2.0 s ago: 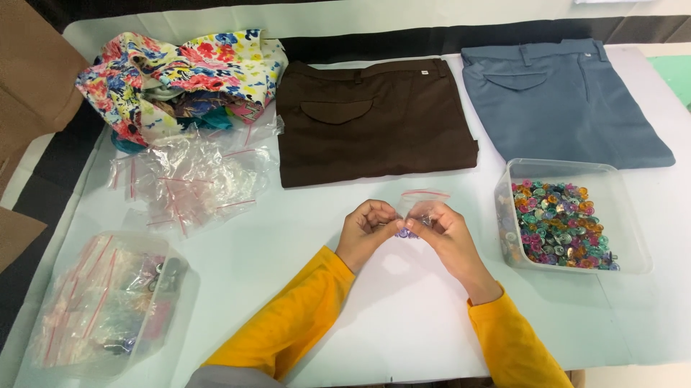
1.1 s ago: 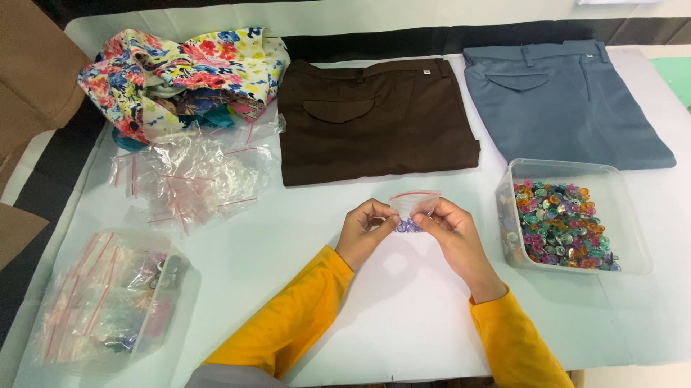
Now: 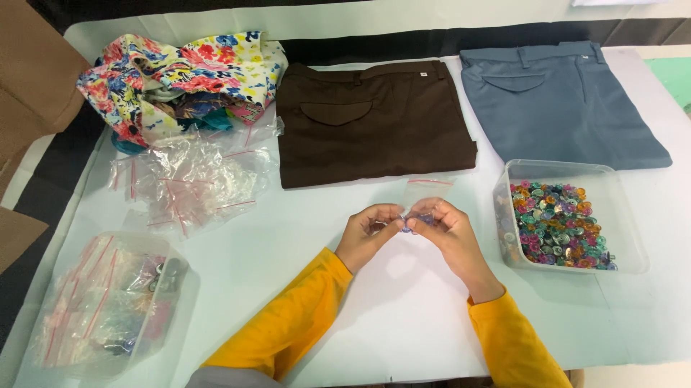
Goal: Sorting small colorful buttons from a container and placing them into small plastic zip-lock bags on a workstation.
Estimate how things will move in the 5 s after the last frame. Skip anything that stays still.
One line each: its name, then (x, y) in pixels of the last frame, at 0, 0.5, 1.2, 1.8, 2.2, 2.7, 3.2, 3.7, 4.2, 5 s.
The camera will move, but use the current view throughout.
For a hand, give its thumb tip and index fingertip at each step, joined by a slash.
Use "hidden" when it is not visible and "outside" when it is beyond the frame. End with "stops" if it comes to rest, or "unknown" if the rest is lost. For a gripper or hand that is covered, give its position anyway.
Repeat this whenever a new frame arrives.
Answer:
zip-lock bag of purple buttons: (419, 209) (394, 221) (390, 245) (396, 239) (391, 246) (400, 249) (396, 238) (400, 247) stops
left hand: (403, 224)/(402, 212) (385, 224)/(382, 227) (392, 223)/(398, 221) (382, 215)/(385, 221) (387, 221)/(387, 224) (394, 220)/(394, 223) (382, 211)/(387, 217) (392, 221)/(389, 227) stops
right hand: (411, 220)/(412, 210) (411, 216)/(404, 221) (406, 223)/(403, 214) (413, 214)/(411, 216) (395, 224)/(395, 225) (399, 221)/(397, 221) (412, 215)/(404, 216) (398, 222)/(397, 220) (408, 218)/(399, 219) (403, 220)/(400, 220)

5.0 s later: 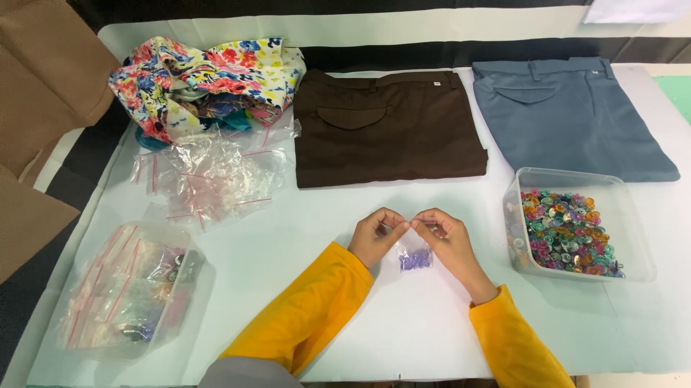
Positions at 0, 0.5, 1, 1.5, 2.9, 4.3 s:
zip-lock bag of purple buttons: (413, 249) (411, 251) (373, 270) (175, 273) (145, 318) (144, 316)
left hand: (407, 225)/(403, 224) (404, 223)/(404, 223) (359, 245)/(355, 250) (155, 292)/(158, 282) (130, 333)/(124, 316) (127, 337)/(103, 313)
right hand: (414, 222)/(411, 222) (414, 224)/(409, 224) (375, 243)/(370, 241) (185, 245)/(170, 247) (151, 307)/(129, 271) (147, 306)/(124, 279)

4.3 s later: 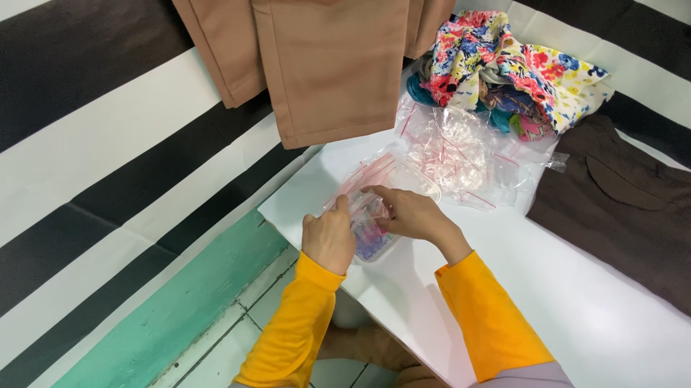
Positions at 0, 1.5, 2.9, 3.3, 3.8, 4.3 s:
zip-lock bag of purple buttons: (366, 228) (369, 226) (358, 223) (357, 213) hidden hidden
zip-lock bag of pink buttons: hidden hidden (384, 224) (369, 238) (375, 238) (376, 242)
left hand: (345, 233)/(340, 203) (351, 231)/(348, 234) (346, 229)/(345, 224) (348, 210)/(350, 201) (348, 223)/(348, 213) (360, 197)/(344, 186)
right hand: (380, 225)/(369, 191) (382, 217)/(377, 192) (396, 210)/(392, 198) (380, 227)/(376, 221) (374, 227)/(379, 219) (374, 217)/(376, 181)

